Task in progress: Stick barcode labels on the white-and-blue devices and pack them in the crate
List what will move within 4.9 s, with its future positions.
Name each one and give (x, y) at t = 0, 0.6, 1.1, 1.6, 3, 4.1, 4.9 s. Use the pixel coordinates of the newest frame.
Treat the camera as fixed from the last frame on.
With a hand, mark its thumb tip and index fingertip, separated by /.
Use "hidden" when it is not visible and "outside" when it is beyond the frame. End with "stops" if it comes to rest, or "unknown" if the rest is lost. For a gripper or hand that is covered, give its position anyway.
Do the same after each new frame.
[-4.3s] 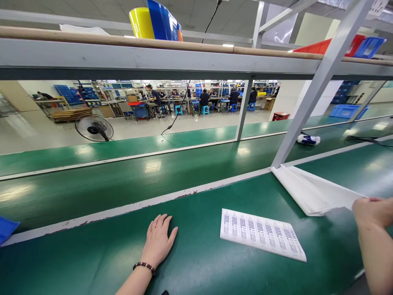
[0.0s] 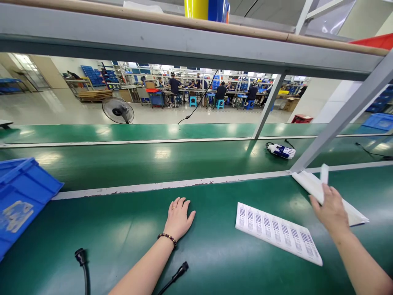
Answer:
barcode label: (324, 175) (184, 215) (170, 229) (167, 223) (193, 183) (194, 184) (196, 175)
left hand: (192, 211)/(190, 203) (174, 223)/(168, 200) (155, 235)/(156, 238) (154, 227)/(160, 224) (152, 225)/(153, 219) (153, 226)/(155, 220) (154, 226)/(159, 221)
right hand: (310, 193)/(322, 184) (194, 218)/(186, 215) (179, 223)/(181, 225) (181, 220)/(180, 226) (185, 216)/(192, 195) (185, 218)/(192, 194) (185, 208)/(193, 187)

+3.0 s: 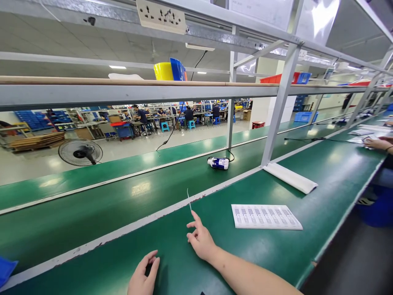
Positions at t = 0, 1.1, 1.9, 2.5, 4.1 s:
barcode label: (189, 201) (190, 201) (190, 191) (174, 161) (173, 227)
white-and-blue corded device: (219, 163) (219, 163) (219, 163) (166, 180) hidden
left hand: (158, 258)/(157, 255) (159, 259)/(159, 255) (161, 259)/(164, 254) (161, 262)/(165, 254) outside
right hand: (190, 236)/(191, 212) (190, 238)/(191, 212) (188, 228)/(190, 204) (167, 178)/(170, 174) (189, 252)/(186, 236)

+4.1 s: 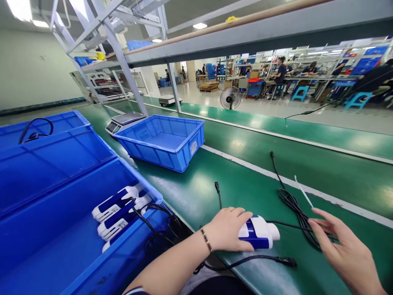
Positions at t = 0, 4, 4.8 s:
barcode label: (304, 193) hidden (250, 236)
white-and-blue corded device: (253, 233) (247, 225) (245, 224)
left hand: (255, 249)/(255, 215) (244, 253)/(238, 219) (238, 232)/(237, 218)

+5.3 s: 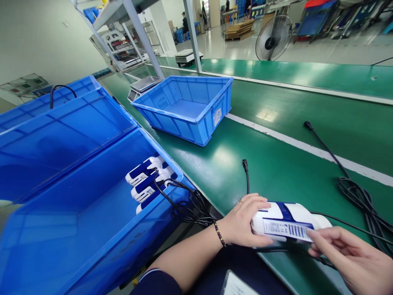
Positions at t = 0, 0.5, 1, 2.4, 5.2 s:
left hand: (276, 249)/(271, 207) (272, 247)/(271, 207) (275, 237)/(268, 203) (272, 224)/(273, 213) unknown
right hand: (308, 239)/(310, 241) (308, 235)/(312, 242) (227, 226)/(231, 201) (320, 218)/(306, 201) unknown

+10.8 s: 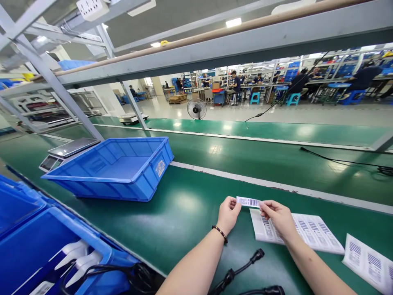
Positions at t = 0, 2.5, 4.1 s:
barcode label: (249, 202) hidden (215, 227)
white-and-blue corded device: hidden (310, 162) (194, 251)
left hand: (239, 203)/(239, 204) (253, 227)/(253, 204) (190, 288)/(186, 245)
right hand: (260, 203)/(260, 207) (317, 161)/(338, 155) (229, 248)/(230, 237)

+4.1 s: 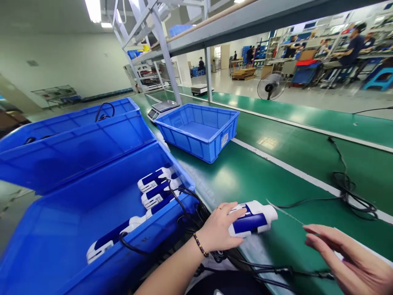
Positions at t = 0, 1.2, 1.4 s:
barcode label: (286, 213) (251, 226) (251, 227)
right hand: (306, 242)/(303, 232) (261, 223)/(265, 230) (262, 223)/(265, 231)

